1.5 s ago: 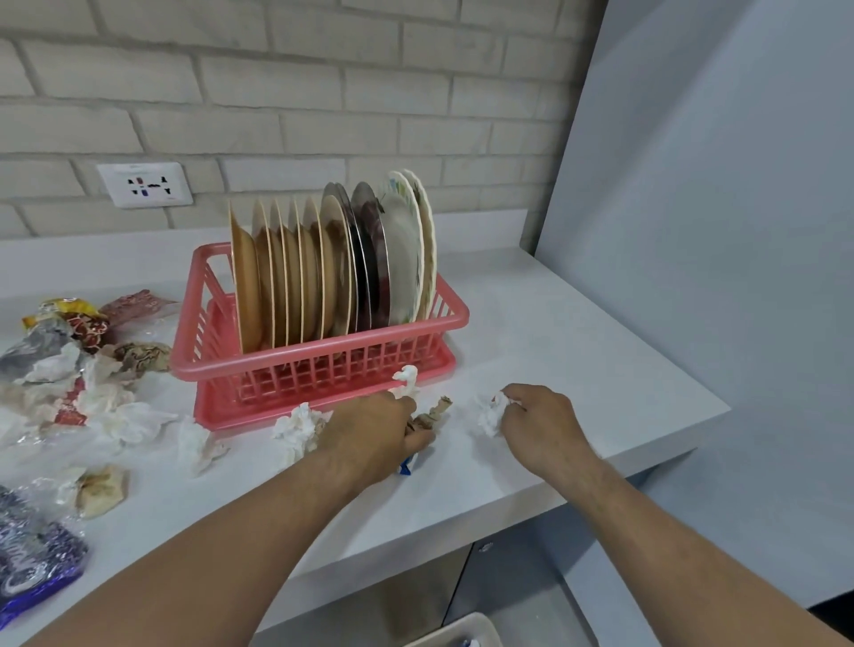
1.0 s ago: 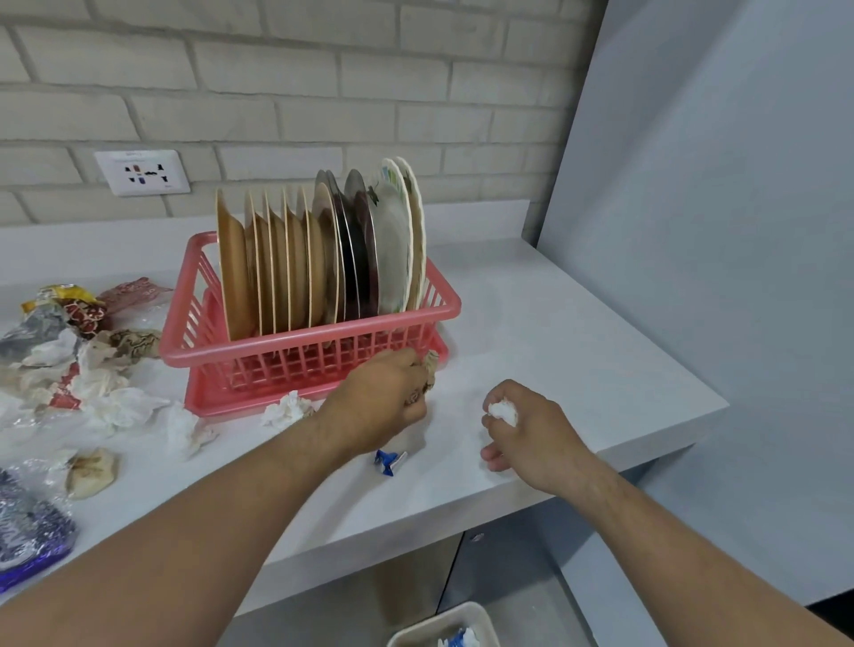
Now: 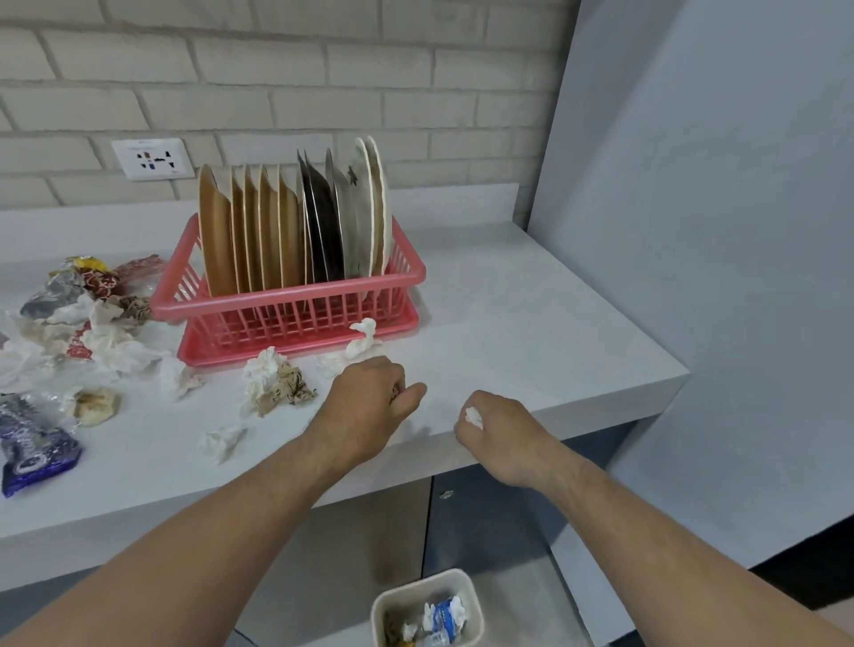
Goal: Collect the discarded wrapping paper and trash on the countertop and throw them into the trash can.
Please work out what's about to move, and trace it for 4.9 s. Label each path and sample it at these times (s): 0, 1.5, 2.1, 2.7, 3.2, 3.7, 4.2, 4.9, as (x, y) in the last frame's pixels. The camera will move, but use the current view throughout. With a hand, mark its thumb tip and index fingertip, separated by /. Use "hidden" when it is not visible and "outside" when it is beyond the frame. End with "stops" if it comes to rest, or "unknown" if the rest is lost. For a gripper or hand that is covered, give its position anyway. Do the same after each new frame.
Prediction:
small white tissue wad: (474, 418) (471, 642) (440, 612) hidden hidden hidden hidden hidden
crumpled brown paper: (286, 388) (286, 388) (286, 388) (286, 388) (286, 388) hidden hidden (306, 395)
left hand: (420, 378)/(394, 405) (418, 640)/(423, 619) (416, 628)/(418, 619) (423, 600)/(420, 586) (377, 500)/(382, 482) (300, 390)/(312, 375) (332, 367)/(351, 344) (305, 342)/(307, 346)
right hand: (462, 417)/(461, 428) (468, 645)/(466, 630) (450, 619)/(436, 596) (445, 575)/(439, 562) (426, 463)/(419, 444) (351, 414)/(347, 386) (393, 367)/(398, 376) (355, 330)/(366, 352)

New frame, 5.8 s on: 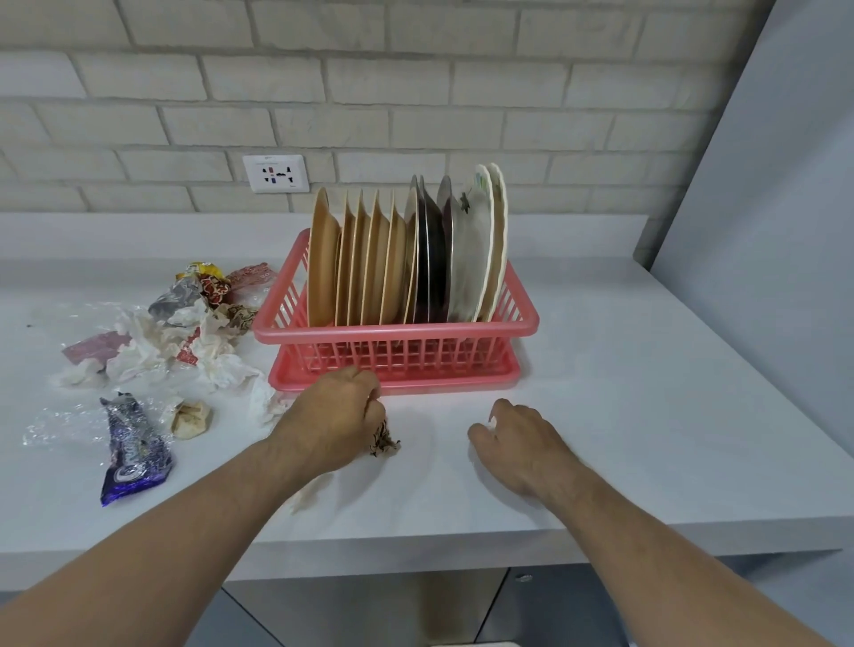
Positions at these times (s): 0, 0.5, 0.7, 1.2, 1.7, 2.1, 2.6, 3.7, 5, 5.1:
twisted white tissue: (491, 423) (483, 449) hidden hidden hidden hidden outside hidden hidden hidden
crumpled brown paper: (383, 439) (396, 434) hidden hidden hidden hidden outside hidden hidden hidden
left hand: (373, 393)/(376, 397) (402, 430)/(389, 426) (400, 390)/(383, 399) (359, 454)/(361, 450) outside outside outside (457, 643)/(464, 599) (291, 387)/(309, 375) (313, 406)/(332, 390)
right hand: (478, 425)/(494, 430) (478, 448)/(468, 450) (441, 430)/(469, 485) (421, 525)/(418, 565) outside outside outside (502, 635)/(501, 593) (293, 476)/(298, 467) (315, 479)/(317, 472)

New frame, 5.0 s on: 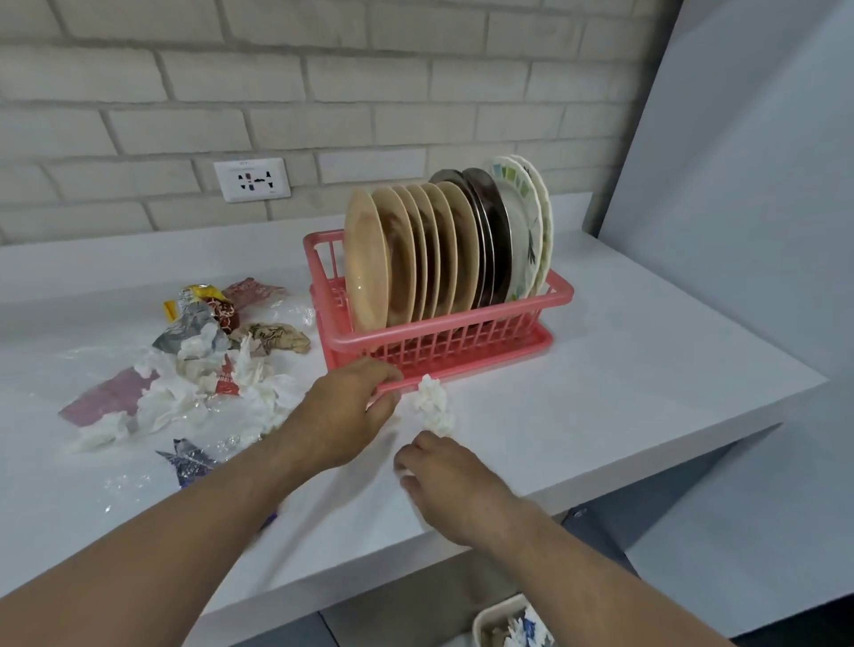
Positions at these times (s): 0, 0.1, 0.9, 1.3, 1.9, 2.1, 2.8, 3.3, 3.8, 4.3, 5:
crumpled white tissue ball: (432, 403) (432, 403) (434, 390) (453, 407) (521, 431) (542, 432) (664, 578) outside outside outside hidden
left hand: (397, 387)/(403, 373) (419, 401)/(426, 383) (409, 438)/(404, 430) (396, 423)/(398, 421) (385, 390)/(371, 377) (339, 408)/(329, 402) (607, 588)/(581, 601) outside/(550, 646) outside/(527, 636) (515, 636)/(517, 624) (574, 576)/(564, 563)
right hand: (411, 473)/(404, 465) (435, 469)/(425, 464) (415, 393)/(447, 386) (449, 410)/(464, 421) (532, 432)/(511, 435) (517, 427)/(532, 436) (652, 546)/(660, 584) outside outside (539, 635)/(556, 604) (606, 568)/(596, 547)

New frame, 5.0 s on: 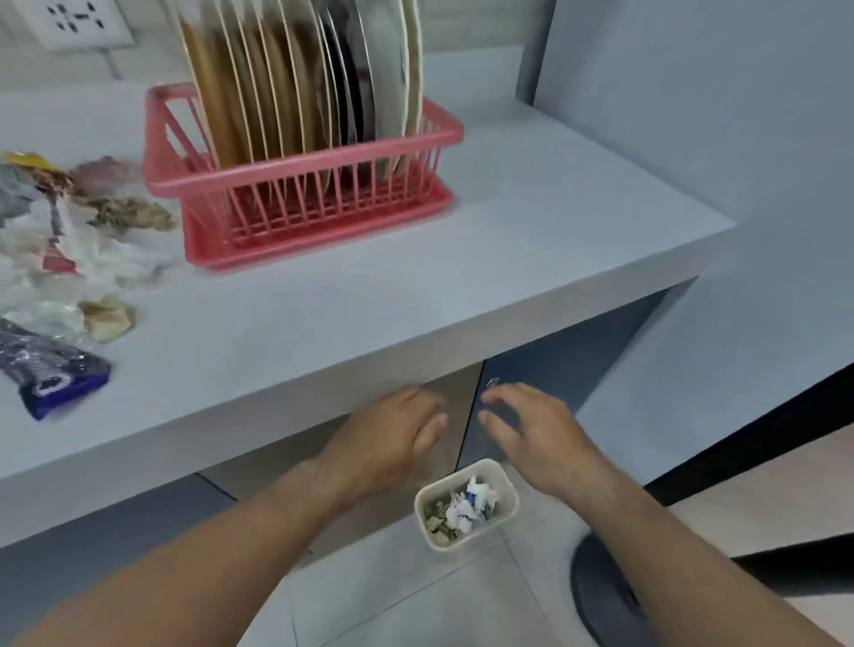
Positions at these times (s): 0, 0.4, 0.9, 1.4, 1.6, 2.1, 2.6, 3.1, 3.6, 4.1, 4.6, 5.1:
purple foil wrapper: (53, 370) (53, 370) (53, 370) (53, 370) (53, 370) (32, 351) (56, 379) (118, 348) (182, 330) (235, 348) (247, 353) (259, 359)
beige stained paper wad: (105, 317) (105, 317) (105, 317) (105, 317) (105, 317) (105, 317) (105, 317) (105, 317) (105, 317) (134, 324) (127, 340) (111, 326)
clear and red plastic wrapper: (57, 257) (57, 257) (57, 257) (57, 257) (57, 257) (13, 177) outside (1, 211) (14, 233) hidden hidden hidden
ragged white tissue: (123, 263) (123, 263) (123, 263) (123, 263) (123, 263) (123, 263) (123, 263) (123, 263) (123, 263) (123, 263) (123, 263) (146, 262)
left hand: (444, 417)/(443, 411) (415, 383)/(417, 360) (242, 310)/(260, 291) (4, 351)/(13, 287) (4, 336)/(25, 295) outside outside outside outside (90, 283)/(93, 296) (123, 341)/(106, 340) (81, 363)/(85, 358)
right hand: (480, 409)/(478, 395) (472, 350)/(468, 330) (325, 330)/(331, 313) (80, 325)/(113, 306) (41, 344)/(93, 311) outside/(26, 323) (68, 404)/(62, 390) (90, 348)/(99, 370) (151, 315)/(159, 319) (166, 276)/(207, 304) (138, 268)/(158, 256) (152, 283)/(170, 291)

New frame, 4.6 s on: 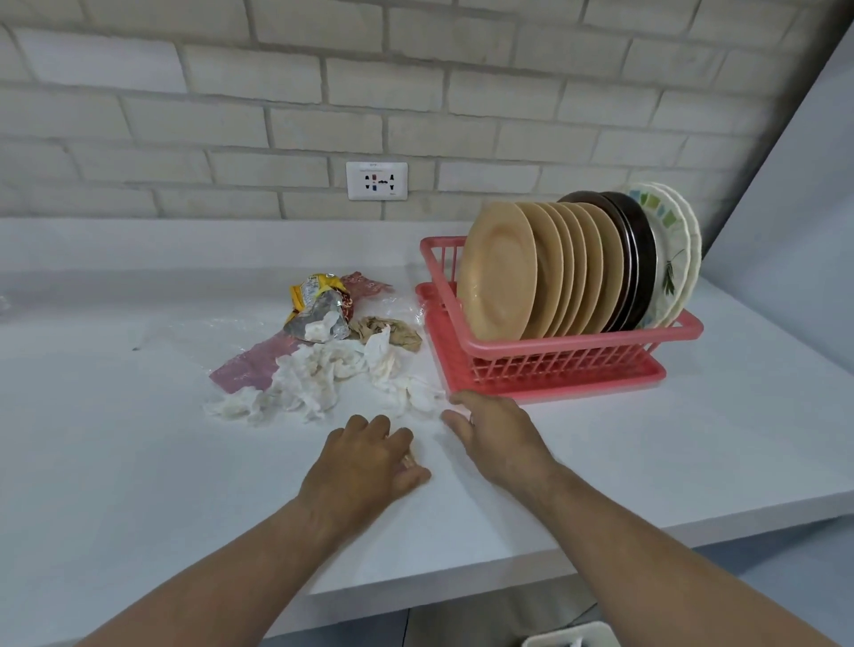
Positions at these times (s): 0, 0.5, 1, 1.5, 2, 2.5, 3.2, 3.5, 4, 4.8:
purple foil wrapper: (522, 506) (535, 516) (548, 526) (712, 567) outside outside outside outside outside outside
beige stained paper wad: (408, 460) (407, 448) (406, 435) (589, 472) (697, 492) (741, 643) outside outside outside outside
clear and red plastic wrapper: hidden hidden (399, 445) (606, 491) (734, 517) outside outside outside outside outside
ragged white tissue: (418, 394) (431, 393) (492, 411) (694, 479) (843, 505) (825, 646) outside outside outside outside
left hand: (425, 470)/(398, 458) (397, 484)/(381, 471) (426, 446)/(410, 431) (623, 483)/(601, 467) (732, 503)/(709, 507) outside outside outside outside (728, 646)/(697, 621)
right hand: (447, 408)/(448, 393) (438, 415)/(439, 419) (504, 435)/(518, 453) (704, 468)/(665, 459) (811, 471)/(807, 499) (819, 610)/(795, 616) outside outside outside/(575, 641) (741, 642)/(717, 596)

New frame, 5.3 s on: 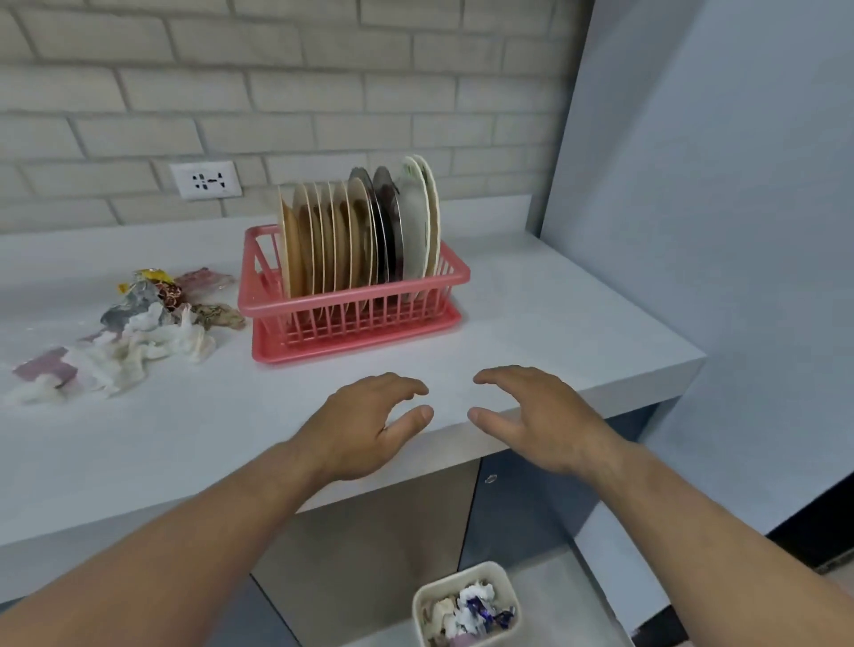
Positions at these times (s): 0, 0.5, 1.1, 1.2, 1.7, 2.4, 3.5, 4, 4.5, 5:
narrow crumpled white tissue: (192, 336) (192, 336) hidden hidden hidden (114, 268) (113, 281) (165, 299) (206, 314) (144, 299)
large crumpled white tissue: (117, 358) (117, 358) (117, 358) (117, 358) (117, 358) (117, 358) (194, 368) (196, 369) (207, 378) (227, 373)
left hand: (428, 407)/(428, 388) (349, 387)/(357, 362) (196, 344)/(207, 318) (201, 342)/(213, 315) (210, 354)/(210, 353) (147, 272)/(139, 249) (137, 272)/(131, 293) (162, 301)/(172, 311) (196, 318)/(201, 316) (148, 304)/(149, 300)
right hand: (471, 407)/(471, 373) (406, 385)/(408, 354) (249, 365)/(261, 359) (228, 366)/(242, 359) (212, 365)/(219, 362) (100, 384)/(162, 363) (167, 337)/(205, 343) (208, 308)/(211, 311) (173, 387)/(192, 387) (212, 362)/(196, 354)

